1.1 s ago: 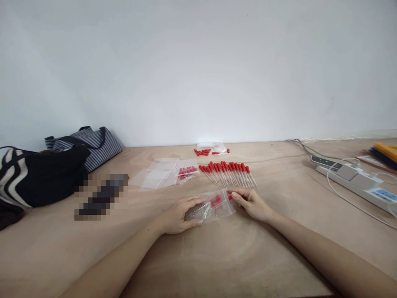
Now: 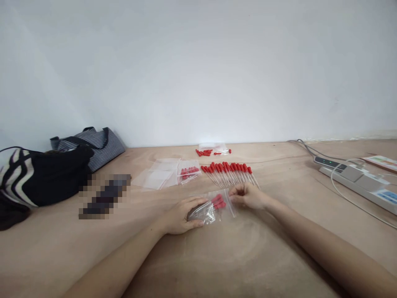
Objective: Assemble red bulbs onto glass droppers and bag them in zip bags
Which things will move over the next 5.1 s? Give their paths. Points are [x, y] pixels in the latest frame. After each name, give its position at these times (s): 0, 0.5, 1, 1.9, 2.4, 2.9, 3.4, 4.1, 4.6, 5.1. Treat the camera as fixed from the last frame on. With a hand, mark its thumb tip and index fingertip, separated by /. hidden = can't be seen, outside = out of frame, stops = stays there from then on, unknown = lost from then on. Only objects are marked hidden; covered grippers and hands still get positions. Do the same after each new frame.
glass dropper with red bulb: [208, 175] [207, 174] [213, 169] [239, 195] [223, 205] hidden hidden hidden hidden hidden
glass dropper with red bulb: hidden hidden hidden [208, 176] [208, 176] [208, 176] [208, 176] [207, 174] [238, 176] [242, 196]
right hand: [227, 199]/[230, 201] [208, 176]/[209, 176] [214, 173]/[216, 177] [236, 196]/[243, 189] [233, 205]/[227, 199] [226, 205]/[229, 208] [227, 204]/[231, 211] [206, 178]/[209, 176] [230, 179]/[234, 170] [239, 192]/[243, 194]

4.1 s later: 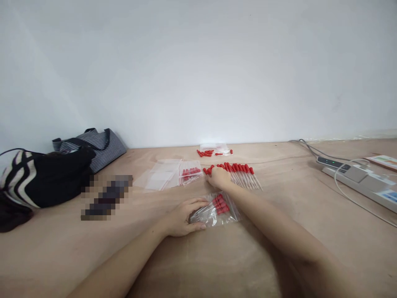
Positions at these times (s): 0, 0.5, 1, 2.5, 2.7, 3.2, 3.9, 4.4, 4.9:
clear zip bag: [215, 211] [214, 210] [215, 210] [213, 211] [213, 211] [210, 209] [206, 202] [204, 195] [210, 191]
glass dropper with red bulb: [209, 175] [240, 177] [245, 197] [221, 219] hidden hidden hidden hidden hidden
left hand: [206, 228]/[211, 205] [206, 228]/[211, 205] [205, 228]/[210, 204] [205, 227]/[212, 205] [205, 227]/[212, 205] [201, 221]/[208, 204] [195, 204]/[203, 198] [200, 209]/[205, 212] [200, 207]/[203, 205]
right hand: [208, 178]/[211, 176] [232, 180]/[236, 170] [242, 193]/[245, 195] [232, 222]/[232, 220] [231, 221]/[228, 221] [227, 214]/[231, 214] [231, 206]/[228, 203] [222, 199]/[222, 201] [222, 200]/[222, 202]

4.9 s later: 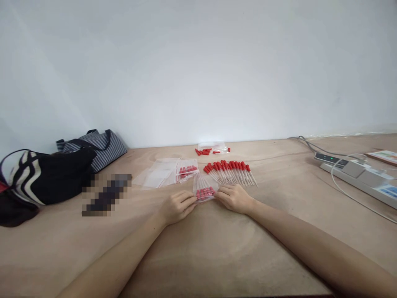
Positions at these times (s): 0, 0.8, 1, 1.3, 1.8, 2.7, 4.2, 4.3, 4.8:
clear zip bag: [205, 188] [204, 188] [204, 186] [204, 186] [202, 189] [200, 192] [189, 171] stops
left hand: [195, 204]/[198, 202] [200, 200]/[201, 202] [206, 199]/[209, 199] [208, 198]/[210, 200] [198, 200]/[202, 201] [189, 194]/[186, 193] [189, 161]/[187, 159] [188, 160]/[185, 158] [165, 180]/[159, 173]
right hand: [217, 197]/[217, 199] [216, 198]/[219, 200] [214, 198]/[217, 200] [215, 198]/[215, 200] [217, 198]/[216, 201] [214, 199]/[213, 199] [219, 210]/[215, 209] [220, 211]/[215, 210] [204, 183]/[210, 178]

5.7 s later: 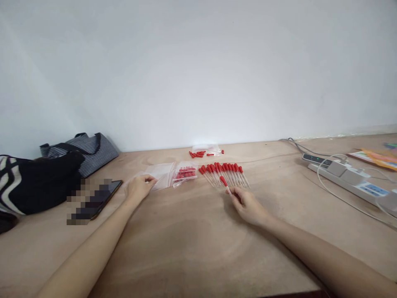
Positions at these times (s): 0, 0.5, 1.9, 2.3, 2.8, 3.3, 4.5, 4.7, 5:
clear zip bag: [152, 177] [184, 197] [189, 208] [190, 208] [199, 207] stops
glass dropper with red bulb: [227, 188] [243, 189] [226, 193] [218, 199] [212, 209] [204, 213] [196, 214] stops
glass dropper with red bulb: hidden hidden [205, 176] [205, 176] [205, 176] [205, 176] [203, 169] [227, 181] [232, 191]
left hand: [155, 180]/[154, 182] [176, 187]/[174, 183] [211, 224]/[208, 190] [212, 222]/[208, 191] [208, 228]/[208, 199] unknown
right hand: [232, 197]/[227, 194] [239, 191]/[242, 178] [229, 188]/[233, 188] [220, 200]/[224, 198] [223, 208]/[222, 201] [215, 211]/[221, 200] [206, 173]/[208, 174] [225, 181]/[229, 171] [233, 184]/[238, 178]

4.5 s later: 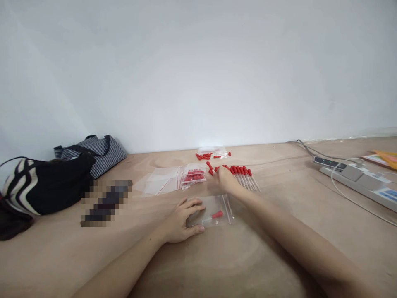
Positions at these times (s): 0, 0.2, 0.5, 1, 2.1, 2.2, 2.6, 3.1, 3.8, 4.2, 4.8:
glass dropper with red bulb: [213, 171] [239, 184] [245, 194] [230, 199] [204, 211] [204, 210] [203, 211] [204, 210] hidden hidden hidden
glass dropper with red bulb: hidden hidden hidden hidden hidden hidden [218, 175] [242, 189] [219, 210] [215, 213] hidden
right hand: [215, 175]/[216, 176] [236, 184]/[239, 174] [244, 187]/[249, 181] [232, 194]/[235, 193] [228, 182]/[227, 182] [224, 176]/[226, 175] [219, 174]/[224, 173] [242, 180]/[247, 173] [229, 199]/[229, 198] [225, 209]/[225, 207] [217, 221]/[217, 215]

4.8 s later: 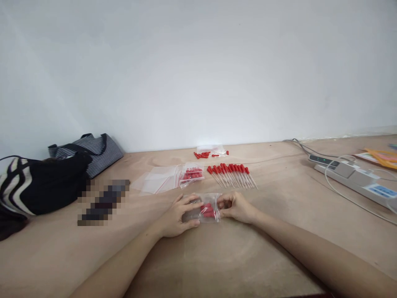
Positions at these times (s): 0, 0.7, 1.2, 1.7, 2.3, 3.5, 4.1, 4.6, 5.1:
clear zip bag: [203, 208] [201, 209] [207, 206] [207, 206] [210, 206] stops
glass dropper with red bulb: hidden hidden [218, 175] [218, 175] [244, 187] [212, 198] hidden hidden hidden
glass dropper with red bulb: hidden hidden hidden hidden hidden hidden hidden [219, 175] [241, 186]
left hand: [198, 222]/[204, 204] [193, 219]/[198, 205] [197, 219]/[201, 204] [197, 220]/[201, 206] [197, 217]/[203, 207] [196, 212]/[200, 197] [197, 214]/[202, 201] unknown
right hand: [215, 218]/[215, 212] [221, 199]/[224, 200] [215, 175]/[220, 174] [216, 175]/[221, 174] [240, 185]/[247, 178] [217, 194]/[219, 195] [228, 176]/[229, 177] [219, 173]/[220, 173] [240, 182]/[246, 175]

